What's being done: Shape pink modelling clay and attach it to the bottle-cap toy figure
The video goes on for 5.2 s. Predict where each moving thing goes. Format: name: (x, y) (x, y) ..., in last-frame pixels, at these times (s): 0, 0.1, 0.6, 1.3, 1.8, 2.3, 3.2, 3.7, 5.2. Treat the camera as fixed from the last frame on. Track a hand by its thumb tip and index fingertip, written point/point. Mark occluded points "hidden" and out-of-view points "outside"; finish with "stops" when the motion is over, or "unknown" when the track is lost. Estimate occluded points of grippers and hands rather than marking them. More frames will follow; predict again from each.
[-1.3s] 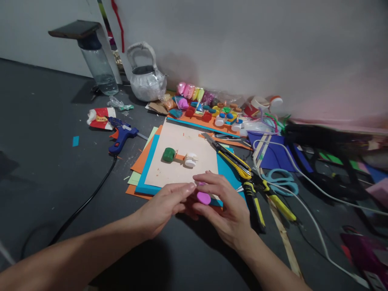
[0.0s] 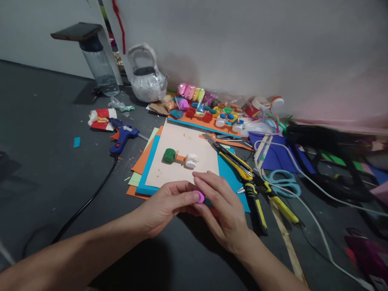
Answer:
pink modelling clay piece: (199, 197) (199, 197) (197, 194) (202, 200) (202, 203) (203, 203) (203, 205) (202, 208) (201, 197)
left hand: (204, 195)/(208, 195) (204, 194)/(208, 196) (201, 193)/(202, 195) (206, 196)/(205, 202) (207, 201)/(203, 208) (207, 202)/(206, 206) (205, 199)/(206, 206) (210, 208)/(205, 213) (201, 188)/(204, 199)
right hand: (198, 201)/(192, 179) (199, 200)/(191, 178) (186, 205)/(193, 169) (196, 201)/(196, 191) (193, 203)/(195, 195) (196, 201)/(197, 195) (192, 208)/(196, 195) (193, 209)/(195, 199) (199, 201)/(195, 187)

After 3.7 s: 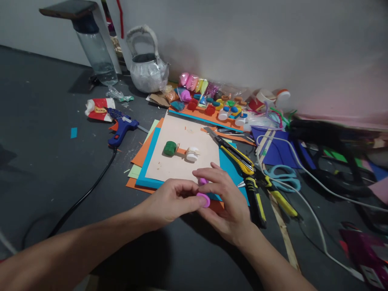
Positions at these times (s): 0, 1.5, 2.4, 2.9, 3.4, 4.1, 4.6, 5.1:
pink modelling clay piece: (204, 200) (204, 190) (202, 193) (204, 190) (202, 191) (193, 175) (159, 170) (74, 206)
left hand: (212, 201)/(207, 206) (204, 181)/(206, 192) (212, 193)/(208, 195) (208, 185)/(207, 191) (208, 189)/(205, 190) (200, 173)/(197, 175) (157, 158)/(167, 165) (75, 194)/(89, 199)
right hand: (195, 202)/(197, 192) (201, 194)/(197, 179) (196, 196)/(197, 186) (201, 191)/(198, 183) (197, 194)/(196, 182) (218, 185)/(216, 167) (143, 132)/(149, 143) (110, 141)/(119, 138)

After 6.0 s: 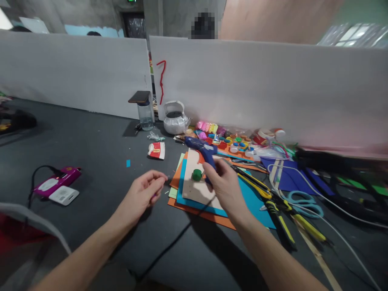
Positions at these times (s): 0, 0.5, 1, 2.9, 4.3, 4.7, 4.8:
blue hot glue gun: (204, 151) (267, 178) (255, 186) hidden hidden hidden hidden
left hand: (167, 176)/(166, 181) (198, 182)/(198, 169) (193, 183)/(189, 180) (188, 186)/(185, 180) stops
right hand: (203, 161)/(205, 167) (254, 190)/(258, 194) (247, 198)/(248, 204) unknown

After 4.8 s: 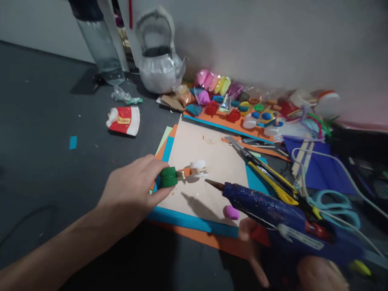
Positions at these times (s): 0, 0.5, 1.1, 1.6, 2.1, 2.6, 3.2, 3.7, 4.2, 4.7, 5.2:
pink modelling clay piece: hidden hidden (40, 119) hidden hidden (231, 262) (380, 233) (301, 241) (240, 221) (242, 239) (247, 248)
blue hot glue gun: hidden (310, 134) (156, 123) (154, 131) stops
green and white bottle-cap toy figure: (185, 172) (178, 173) (75, 77) (199, 185) (207, 195) stops
left hand: (168, 181)/(165, 177) (166, 182)/(163, 174) (81, 110)/(76, 102) (184, 192)/(182, 176) unknown

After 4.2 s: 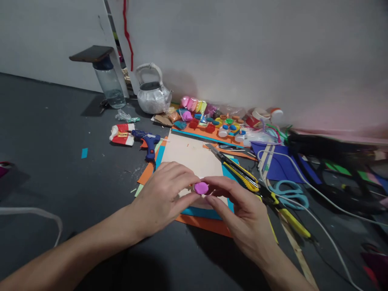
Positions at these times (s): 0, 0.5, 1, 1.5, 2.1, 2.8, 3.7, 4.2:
pink modelling clay piece: (201, 188) (201, 197) (203, 200) (198, 207) (199, 206) (200, 206) (202, 210) (203, 211)
left hand: (203, 194)/(202, 187) (201, 200)/(203, 194) (204, 204)/(205, 193) (207, 215)/(210, 209) (206, 210)/(215, 205) (206, 214)/(215, 201) (202, 203)/(213, 208) (203, 204)/(214, 213)
right hand: (207, 194)/(203, 181) (204, 201)/(201, 188) (207, 209)/(201, 197) (203, 213)/(194, 203) (203, 212)/(196, 199) (202, 213)/(197, 201) (197, 216)/(192, 202) (194, 216)/(190, 201)

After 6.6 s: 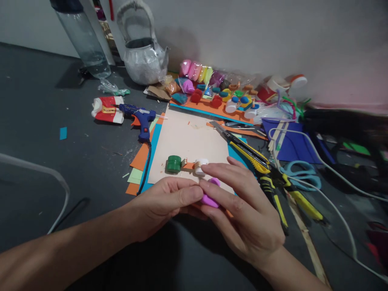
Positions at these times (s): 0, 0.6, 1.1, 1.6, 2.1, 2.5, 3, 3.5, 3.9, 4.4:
pink modelling clay piece: (210, 200) (209, 197) (206, 197) (206, 195) (202, 198) (201, 202) (201, 206) (196, 196) (204, 202) (205, 208)
left hand: (208, 186)/(221, 204) (208, 189)/(216, 200) (209, 192)/(216, 210) (209, 190)/(214, 207) (213, 199)/(222, 205) (217, 214)/(225, 223) (218, 216)/(224, 219) (211, 202)/(214, 210) (213, 205)/(217, 208) (216, 210)/(221, 214)
right hand: (205, 202)/(197, 186) (202, 208)/(199, 183) (199, 207)/(200, 183) (199, 199)/(199, 186) (198, 202)/(190, 185) (195, 212)/(185, 194) (198, 209)/(189, 193) (198, 204)/(187, 184) (199, 205)/(189, 186) (198, 208)/(191, 196)

